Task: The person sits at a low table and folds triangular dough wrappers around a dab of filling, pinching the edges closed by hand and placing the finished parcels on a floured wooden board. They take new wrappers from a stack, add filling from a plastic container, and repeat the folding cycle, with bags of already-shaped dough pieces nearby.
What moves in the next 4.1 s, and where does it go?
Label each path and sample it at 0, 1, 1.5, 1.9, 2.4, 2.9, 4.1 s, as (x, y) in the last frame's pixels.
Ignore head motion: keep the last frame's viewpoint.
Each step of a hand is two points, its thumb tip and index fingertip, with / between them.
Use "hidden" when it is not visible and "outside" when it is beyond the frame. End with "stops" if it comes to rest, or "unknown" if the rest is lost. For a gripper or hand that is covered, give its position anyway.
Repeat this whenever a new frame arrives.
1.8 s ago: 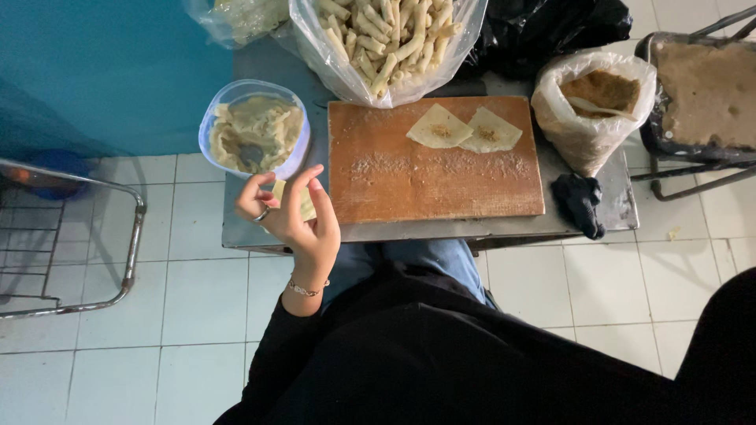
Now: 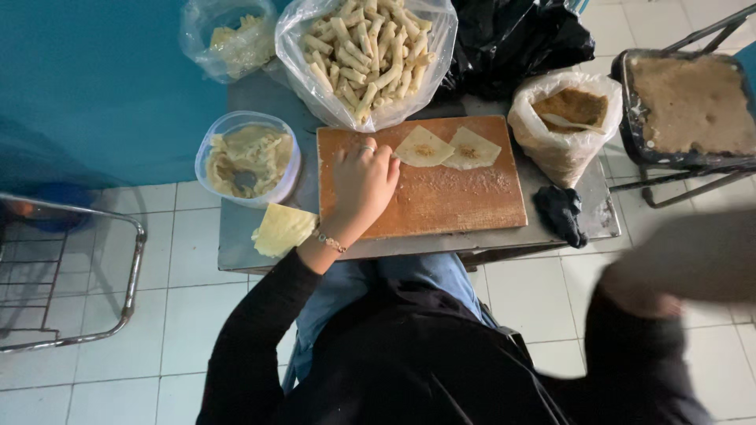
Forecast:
left hand: (398, 160)/(387, 159) (420, 147)/(426, 132) (419, 152)/(418, 154) (423, 170)/(417, 153) (417, 151)/(414, 152) (420, 167)/(410, 162) (419, 162)/(412, 156)
right hand: (707, 147)/(732, 136) (436, 147)/(441, 128) (436, 165)/(426, 126) (433, 154)/(423, 133) (434, 154)/(423, 146) (431, 163)/(427, 157) (426, 164)/(426, 155)

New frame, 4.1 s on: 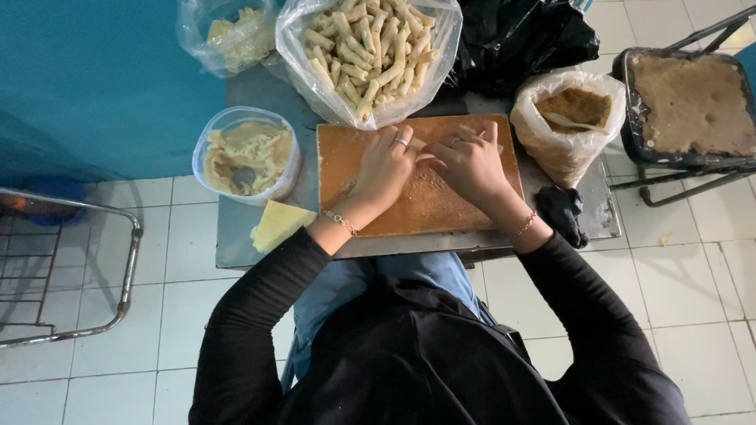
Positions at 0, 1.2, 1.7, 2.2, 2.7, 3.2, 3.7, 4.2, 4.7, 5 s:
filled dough wrapper: (418, 145) (411, 128) (391, 96) hidden hidden hidden hidden hidden hidden hidden
filled dough wrapper: (489, 145) (489, 145) (489, 145) (489, 145) (472, 149) (479, 149) (479, 158) (476, 197) (478, 197) (468, 198)
left hand: (419, 160)/(412, 153) (402, 168)/(403, 158) (475, 248)/(471, 244) (449, 162)/(438, 154) (440, 155)/(445, 147) (447, 147)/(462, 134) (456, 151)/(459, 141) (450, 192)/(456, 182) (463, 196)/(469, 183) (450, 215)/(437, 195)
right hand: (427, 162)/(426, 153) (412, 135)/(404, 129) (415, 99)/(410, 97) (481, 133)/(478, 113) (488, 147)/(500, 145) (488, 149)/(500, 130) (493, 161)/(506, 141) (491, 198)/(500, 170) (488, 192)/(482, 182) (488, 196)/(482, 192)

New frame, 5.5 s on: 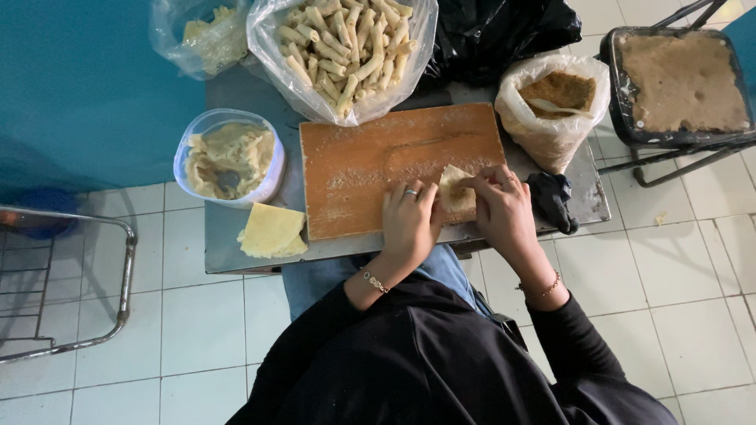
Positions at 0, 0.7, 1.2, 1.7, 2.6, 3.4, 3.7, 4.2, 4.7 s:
filled dough wrapper: (456, 191) (466, 185) (462, 184) (458, 185) (457, 176) (457, 177) (455, 175) (455, 171) (451, 170)
left hand: (440, 205)/(434, 186) (464, 190)/(463, 169) (459, 198)/(467, 175) (461, 208)/(451, 196) (456, 190)/(446, 185) (456, 191)/(447, 186) (450, 195)/(451, 185) (441, 187)/(440, 179) (436, 187)/(440, 161)
right hand: (478, 195)/(461, 182) (476, 191)/(501, 153) (477, 189)/(507, 153) (482, 196)/(481, 160) (467, 190)/(471, 181) (467, 194)/(466, 189) (468, 190)/(465, 184) (463, 184)/(459, 179) (467, 183)/(453, 166)

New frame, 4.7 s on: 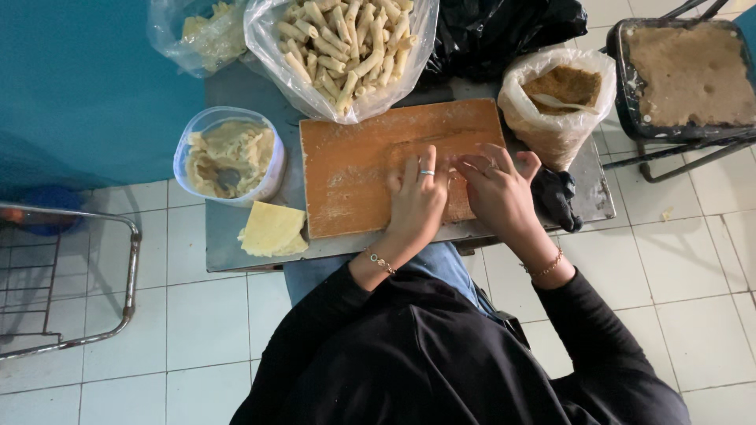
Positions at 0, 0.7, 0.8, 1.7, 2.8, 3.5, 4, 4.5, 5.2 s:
filled dough wrapper: (454, 166) (447, 155) (443, 155) (327, 65) stops
stack of dough wrappers: (273, 229) (273, 229) (273, 229) (279, 223) (373, 190) (370, 202) (357, 214) (299, 228) (271, 232)
triangular dough wrapper: hidden hidden hidden hidden hidden hidden (407, 191) (417, 189) (396, 203)
left hand: (438, 184)/(442, 157) (389, 192)/(391, 169) (340, 202)/(341, 186) (281, 226)/(254, 217) (375, 212)/(375, 206) (388, 230)/(382, 220) (334, 219)/(326, 226) (274, 210)/(272, 220) (404, 233)/(387, 215)
right hand: (469, 180)/(456, 163) (455, 158)/(449, 146) (450, 160)/(447, 145) (536, 183)/(565, 152) (393, 215)/(391, 202) (398, 223)/(397, 201) (436, 184)/(430, 185) (457, 177)/(451, 173) (409, 219)/(409, 214)

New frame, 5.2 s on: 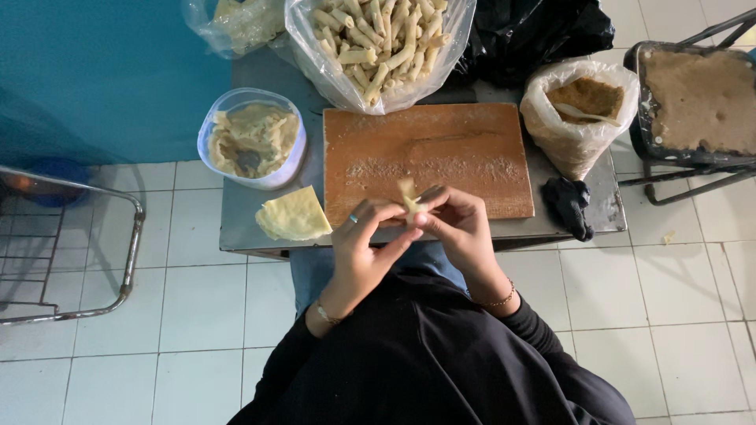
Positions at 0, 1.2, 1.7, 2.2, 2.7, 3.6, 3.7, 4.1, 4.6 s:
triangular dough wrapper: hidden hidden (410, 218) (408, 206) (414, 192) (480, 178) (480, 178) (496, 179) (496, 179)
triangular dough wrapper: (410, 198) (415, 200) (394, 217) (390, 207) (369, 200) (374, 207) (378, 202) (396, 202) (393, 207)
left hand: (416, 228)/(402, 209) (410, 230)/(402, 218) (384, 217)/(383, 219) (381, 210)/(369, 198) (362, 203)/(341, 196) (380, 204)/(366, 181) (379, 205)/(366, 180) (385, 209)/(377, 173) (379, 208)/(372, 183)
right hand: (420, 216)/(421, 211) (413, 226)/(414, 220) (426, 216)/(424, 212) (428, 209)/(427, 205) (454, 181)/(451, 181) (480, 175)/(488, 177) (477, 175)/(488, 180) (443, 191)/(448, 179) (402, 233)/(416, 213)

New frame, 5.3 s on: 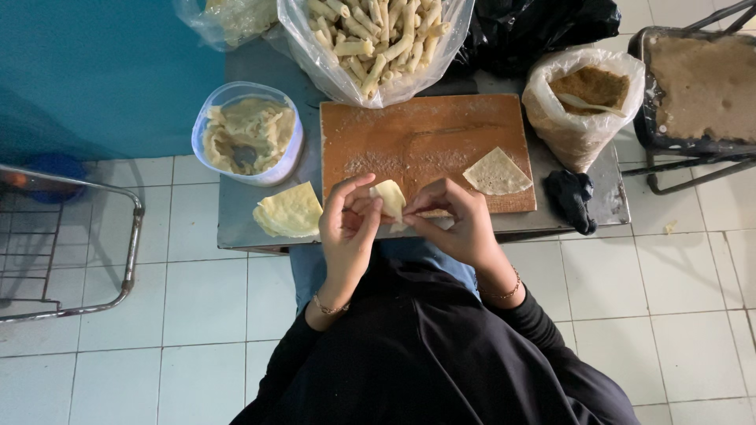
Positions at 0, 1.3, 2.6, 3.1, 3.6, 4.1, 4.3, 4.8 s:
triangular dough wrapper: hidden (490, 153) (443, 184) (443, 184) (443, 184) (443, 184) (443, 184) hidden
triangular dough wrapper: (389, 199) (361, 197) (372, 186) (368, 186) (379, 197) (366, 196) (367, 191) (372, 190)
left hand: (382, 201)/(371, 173) (344, 194)/(341, 172) (371, 190)/(370, 192) (364, 188)/(360, 183) (374, 200)/(360, 196) (282, 191)/(278, 185) (267, 192)/(256, 188) (289, 209)/(273, 196)
right hand: (409, 219)/(419, 204) (506, 149)/(522, 135) (500, 198)/(505, 185) (506, 198)/(506, 190) (421, 230)/(414, 199) (379, 186)/(382, 178) (381, 183)/(386, 174) (389, 183)/(388, 169)

